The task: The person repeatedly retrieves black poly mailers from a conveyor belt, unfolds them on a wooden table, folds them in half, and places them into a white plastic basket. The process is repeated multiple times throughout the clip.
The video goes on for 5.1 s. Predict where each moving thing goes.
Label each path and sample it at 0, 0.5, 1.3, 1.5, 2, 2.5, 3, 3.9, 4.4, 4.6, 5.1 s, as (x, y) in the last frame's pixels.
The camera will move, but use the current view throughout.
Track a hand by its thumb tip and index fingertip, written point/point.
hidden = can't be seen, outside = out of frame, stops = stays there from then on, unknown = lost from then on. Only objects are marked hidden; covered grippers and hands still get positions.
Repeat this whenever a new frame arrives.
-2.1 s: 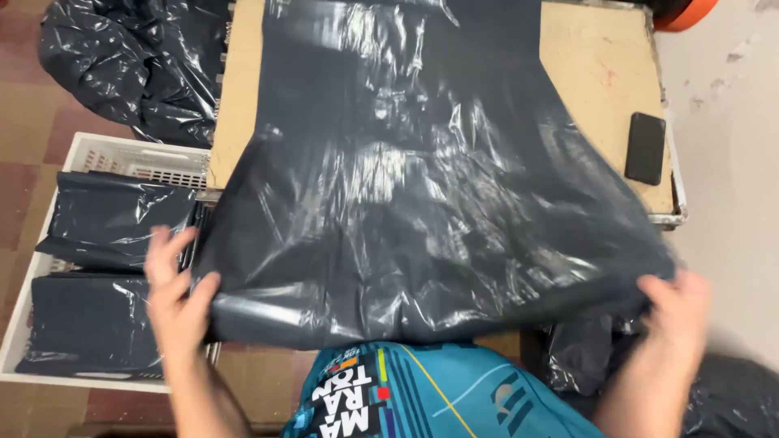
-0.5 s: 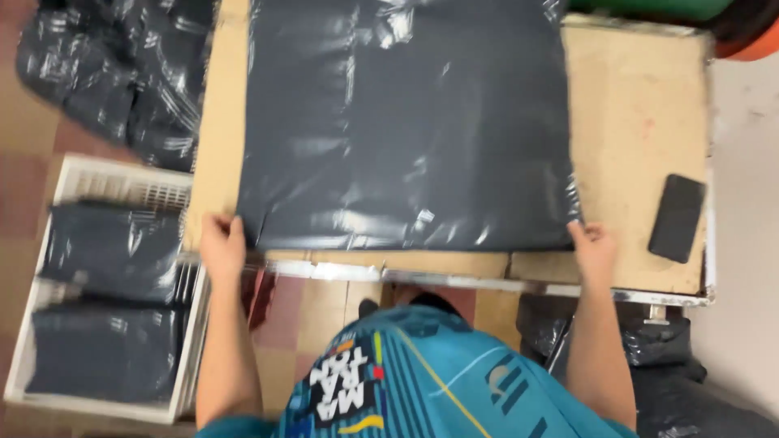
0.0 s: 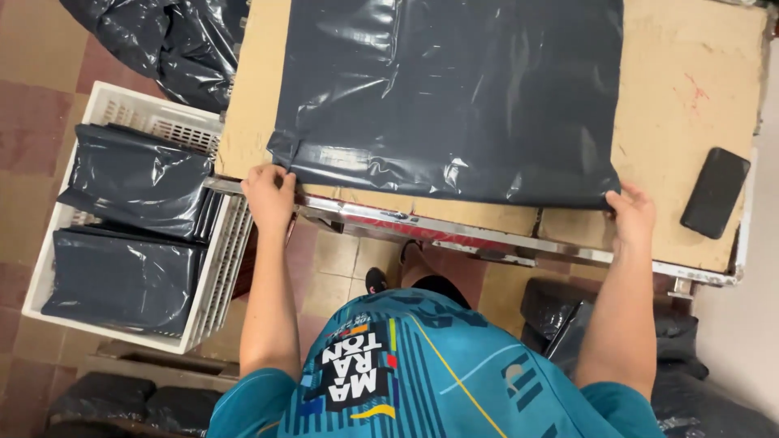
black poly mailer: (450, 79) (461, 61) (455, 84) (454, 83) (443, 76) (437, 89) (448, 106) (445, 119) (472, 66) (478, 76) (454, 110)
left hand: (290, 176)/(287, 177) (277, 178)/(276, 181) (272, 194)/(265, 196) (305, 196)/(295, 176) (466, 73)/(454, 50) (489, 57)/(486, 25) (367, 40)/(372, 2) (392, 35)/(382, 2) outside (283, 48)/(290, 45) (371, 153)/(359, 118)
right hand: (606, 193)/(616, 182) (598, 197)/(610, 193) (596, 230)/(617, 243) (576, 222)/(593, 214) (565, 29)/(582, 18) outside (600, 61)/(601, 58) (530, 56)/(547, 25) outside (641, 94)/(637, 99) (493, 173)/(508, 167)

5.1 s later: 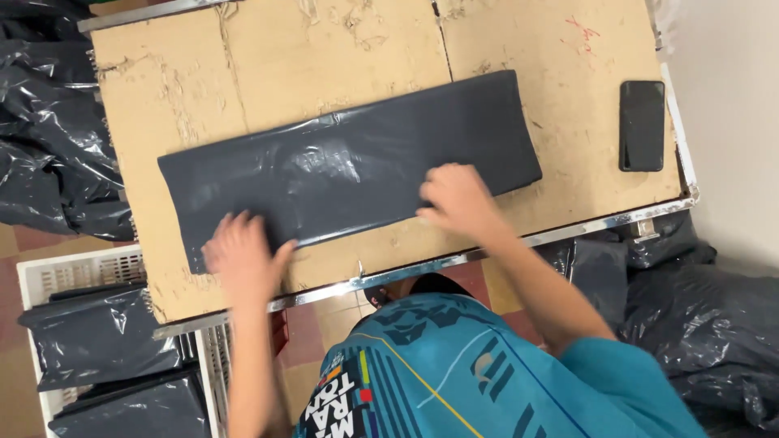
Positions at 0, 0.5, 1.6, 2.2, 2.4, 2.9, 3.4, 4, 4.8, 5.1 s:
black poly mailer: (353, 168) (355, 170) (362, 178) (422, 165) (421, 165) (416, 176) (439, 185) (215, 330) (128, 431) outside
left hand: (294, 245)/(265, 219) (269, 224)/(221, 209) (293, 284)/(290, 280) (334, 204)/(345, 205) (347, 209)/(343, 217) (360, 204)/(347, 211) (409, 155)/(399, 145) outside outside outside
right hand: (419, 212)/(431, 199) (435, 166)/(458, 125) (339, 280)/(320, 244) (451, 241)/(434, 235) (443, 250)/(439, 234) (458, 236)/(456, 241) (481, 200)/(495, 173) (239, 361)/(246, 324) (126, 420)/(121, 403) outside/(101, 430)

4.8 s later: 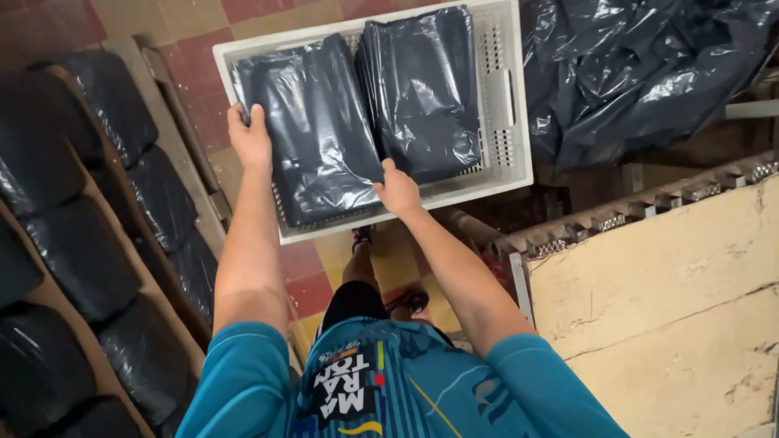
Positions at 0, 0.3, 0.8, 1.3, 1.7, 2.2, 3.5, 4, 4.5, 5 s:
black poly mailer: (307, 128) (308, 147) (315, 141) stops
left hand: (258, 104)/(245, 100) (345, 164)/(322, 123) (393, 198)/(379, 164) (571, 417)/(583, 393) outside/(682, 437) (664, 383)/(683, 368) (657, 362)/(663, 350) (752, 349)/(747, 339) outside outside
right hand: (374, 186)/(384, 168) (370, 218)/(378, 175) (454, 323)/(464, 280) outside outside outside outside outside outside outside

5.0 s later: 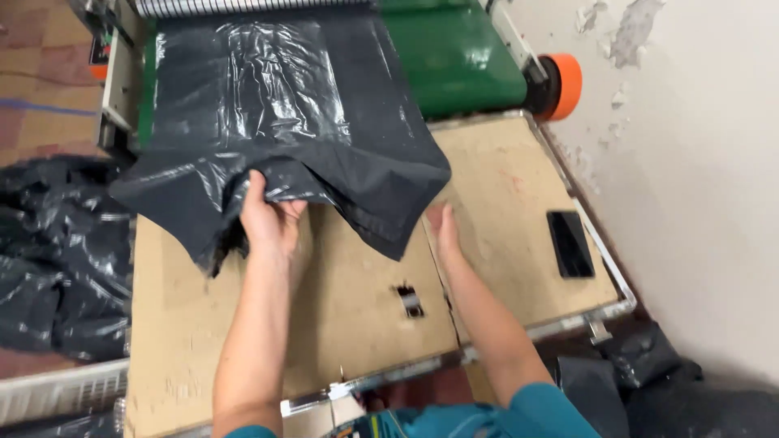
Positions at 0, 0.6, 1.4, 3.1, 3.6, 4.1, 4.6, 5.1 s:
black poly mailer: (280, 128) outside outside outside (275, 277) (277, 256) (341, 295) (389, 351)
left hand: (257, 171)/(272, 174) outside outside unknown
right hand: (447, 205)/(435, 204) (498, 362)/(495, 346) (484, 375)/(492, 378) (693, 424)/(660, 413) (473, 247)/(484, 255) (461, 280)/(466, 275) (477, 309)/(493, 300) (494, 329)/(503, 328)

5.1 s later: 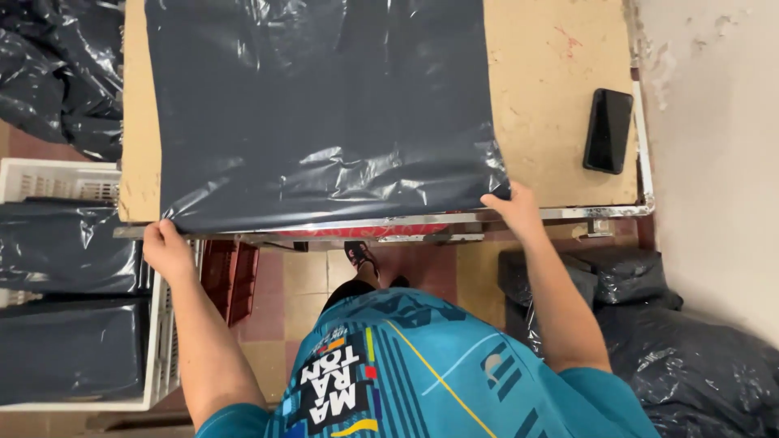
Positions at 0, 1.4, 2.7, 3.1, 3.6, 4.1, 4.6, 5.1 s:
black poly mailer: (323, 97) (306, 70) (320, 100) (327, 114) (341, 88) (341, 118) (338, 121) (333, 129)
left hand: (160, 223)/(173, 231) (305, 29)/outside (137, 55)/(129, 31) (206, 27)/(204, 14) (174, 120)/(172, 108) (212, 175)/(213, 173) (285, 174)/(257, 138) (304, 126)/(288, 83)
right hand: (484, 196)/(493, 198) outside (490, 46)/(471, 37) (454, 18)/(450, 11) (486, 83)/(479, 96) (453, 174)/(454, 163) (398, 158)/(415, 117) (374, 106)/(390, 70)

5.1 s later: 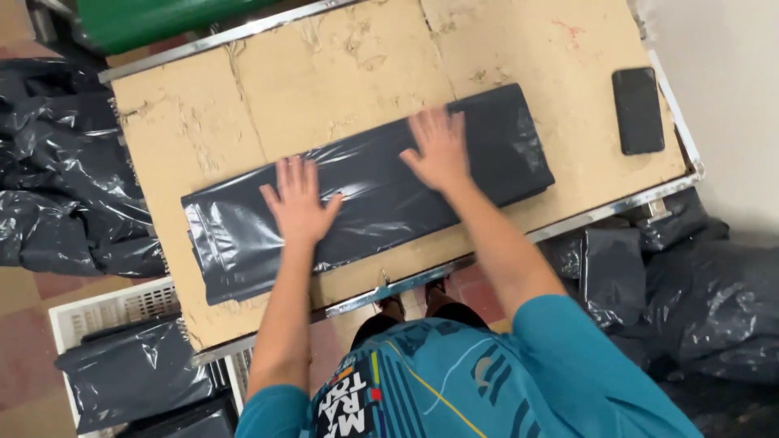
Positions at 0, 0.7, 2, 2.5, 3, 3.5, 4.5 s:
black poly mailer: (369, 192) (379, 216) (447, 174) (446, 171) (435, 173) (304, 270) (97, 378)
left hand: (341, 198)/(314, 163) (348, 290)/(344, 285) (402, 143)/(386, 148) (428, 95)/(416, 81) (439, 92)/(420, 84) (230, 322)/(203, 319) (57, 428)/(68, 431)
right hand: (401, 155)/(408, 115) (341, 306)/(340, 283) (501, 164)/(519, 144) (494, 146)/(508, 104) (491, 140)/(517, 112) (339, 225)/(329, 204) (128, 344)/(128, 333)

